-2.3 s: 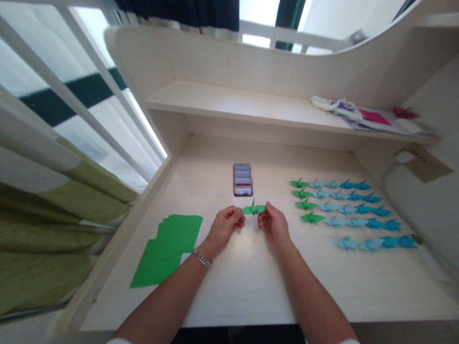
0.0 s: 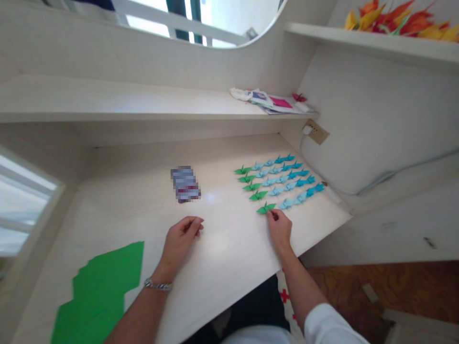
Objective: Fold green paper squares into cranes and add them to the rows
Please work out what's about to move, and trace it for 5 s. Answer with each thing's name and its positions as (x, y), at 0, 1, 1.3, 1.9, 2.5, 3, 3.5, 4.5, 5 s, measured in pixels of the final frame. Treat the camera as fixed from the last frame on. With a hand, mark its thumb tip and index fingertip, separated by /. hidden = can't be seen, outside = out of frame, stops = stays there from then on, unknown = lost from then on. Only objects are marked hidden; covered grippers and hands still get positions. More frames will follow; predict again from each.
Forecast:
left hand: (201, 221)/(204, 222) (201, 221)/(203, 223) (201, 221)/(203, 223) (184, 219)/(187, 221) (111, 293)/(100, 285) (103, 295)/(106, 286) (107, 295)/(110, 287) (130, 299)/(132, 292) (127, 290)/(128, 293)
right hand: (269, 212)/(269, 211) (271, 213)/(270, 211) (271, 214)/(271, 211) (241, 224)/(242, 227) (215, 216)/(218, 222) (214, 218)/(217, 223) (170, 264)/(168, 261) stops

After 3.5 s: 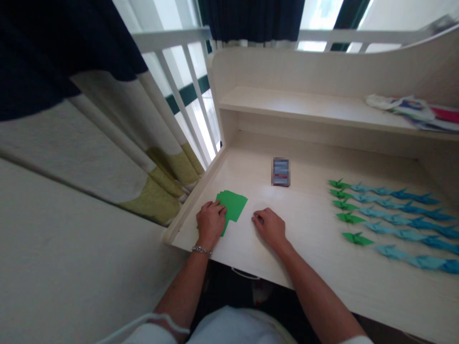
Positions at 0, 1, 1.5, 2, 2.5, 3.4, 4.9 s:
green paper square: hidden hidden hidden hidden (220, 216) (268, 207) (284, 217)
left hand: (226, 210)/(227, 207) (234, 220)/(234, 218) (233, 215)/(232, 217) (239, 225)/(238, 211) (234, 222)/(236, 223) (253, 211)/(249, 204) (280, 225)/(284, 216)
right hand: (256, 218)/(255, 215) (258, 218)/(256, 216) (258, 218)/(256, 217) (258, 217)/(255, 216) (259, 218)/(256, 216) (278, 205)/(273, 207) (292, 222)/(296, 208)

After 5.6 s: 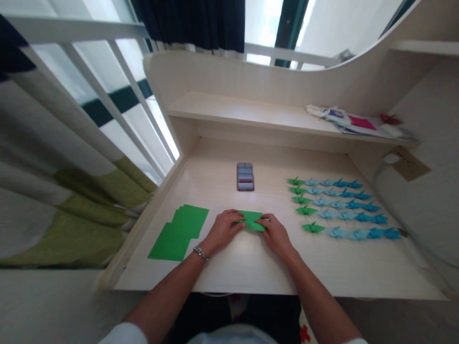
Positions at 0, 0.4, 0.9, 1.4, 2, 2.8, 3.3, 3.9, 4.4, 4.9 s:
green paper square: (251, 221) (248, 207) (249, 195) (247, 201) (247, 203) (248, 205) (247, 205) (246, 207) (245, 211) (246, 213)
left hand: (245, 225)/(247, 220) (242, 216)/(242, 202) (244, 199)/(244, 198) (243, 201)/(238, 191) (241, 200)/(241, 194) (242, 201)/(240, 195) (242, 202)/(241, 198) (241, 204)/(242, 200) (245, 204)/(247, 204) (247, 204)/(248, 205)
right hand: (264, 229)/(255, 222) (260, 214)/(254, 210) (257, 199)/(257, 198) (256, 202)/(255, 196) (257, 201)/(255, 198) (257, 203)/(254, 199) (257, 203)/(254, 200) (256, 204)/(252, 201) (253, 204)/(248, 201) (252, 203)/(251, 200)

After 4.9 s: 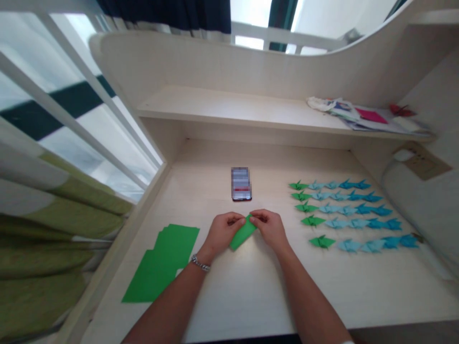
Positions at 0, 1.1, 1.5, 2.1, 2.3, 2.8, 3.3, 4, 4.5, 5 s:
green paper square: (244, 232) (241, 234) (242, 235) (240, 231) (243, 226) (251, 219) (249, 216) (250, 214) (245, 208) (233, 219)
right hand: (251, 219)/(250, 214) (250, 220)/(250, 216) (250, 218)/(255, 214) (245, 219)/(245, 222) (246, 218)/(249, 223) (256, 212)/(256, 217) (251, 216)/(250, 219) (251, 215)/(252, 220) (248, 215)/(249, 222) (241, 230)/(244, 234)

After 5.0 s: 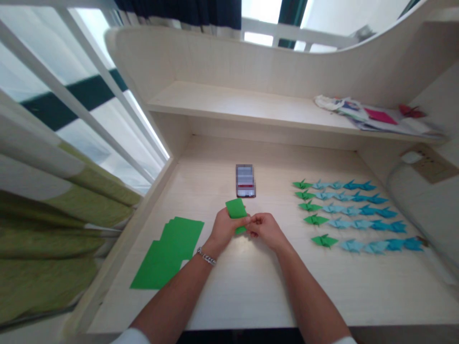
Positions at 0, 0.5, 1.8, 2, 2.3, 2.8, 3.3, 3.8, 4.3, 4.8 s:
green paper square: (237, 214) (239, 228) (234, 213) (242, 216) (249, 225) (256, 228) (253, 230) (246, 219) (244, 227) (242, 228)
left hand: (250, 220)/(245, 211) (236, 206)/(230, 199) (229, 202)/(228, 202) (234, 204)/(233, 205) (245, 218)/(246, 219) (237, 224)/(241, 227) (248, 223)/(250, 226) (243, 214)/(243, 217) (247, 219)/(247, 221) (245, 222)/(246, 217)
right hand: (245, 225)/(248, 229) (250, 235)/(254, 238) (261, 221)/(260, 222) (258, 214)/(257, 213) (256, 215)/(256, 218) (262, 215)/(262, 218) (257, 216)/(258, 217) (258, 212)/(258, 214) (254, 215)/(254, 214) (254, 220)/(252, 217)

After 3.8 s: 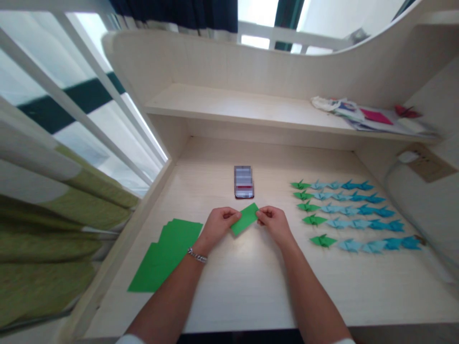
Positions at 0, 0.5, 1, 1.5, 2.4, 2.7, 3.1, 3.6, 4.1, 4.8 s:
green paper square: (245, 220) (242, 228) (240, 230) stops
right hand: (256, 213)/(256, 215) (253, 216)/(252, 215) (252, 221)/(250, 218) (254, 224)/(250, 218) (248, 222)/(246, 224) (248, 221)/(246, 224) (248, 223)/(246, 221) (247, 224)/(246, 221) (246, 226)/(245, 222) (249, 224)/(249, 219)

